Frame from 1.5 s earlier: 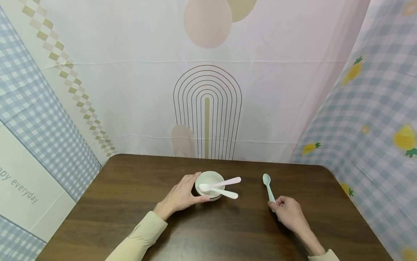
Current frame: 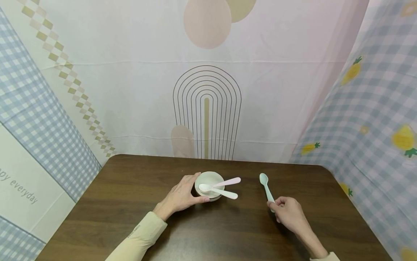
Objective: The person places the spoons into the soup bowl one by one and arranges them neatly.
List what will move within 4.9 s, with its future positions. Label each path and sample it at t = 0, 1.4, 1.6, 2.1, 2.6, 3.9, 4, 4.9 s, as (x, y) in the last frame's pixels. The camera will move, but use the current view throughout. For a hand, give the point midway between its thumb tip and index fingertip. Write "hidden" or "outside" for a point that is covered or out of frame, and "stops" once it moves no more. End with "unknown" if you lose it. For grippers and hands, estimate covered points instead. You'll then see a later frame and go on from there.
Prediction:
mint green plastic spoon: (268, 191) (264, 188) (264, 187) (261, 187) (260, 186) (256, 184) stops
right hand: (271, 206) (268, 203) (267, 202) (265, 202) (264, 201) (262, 200) stops

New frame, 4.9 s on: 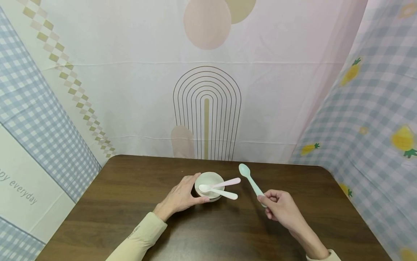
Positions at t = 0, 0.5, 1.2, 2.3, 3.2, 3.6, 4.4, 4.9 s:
mint green plastic spoon: (253, 184) (251, 184) (249, 184) (244, 184) (238, 185) (235, 185) (228, 186) (226, 187)
right hand: (260, 199) (258, 199) (256, 198) (254, 196) (248, 194) (245, 193) (238, 193) (236, 194)

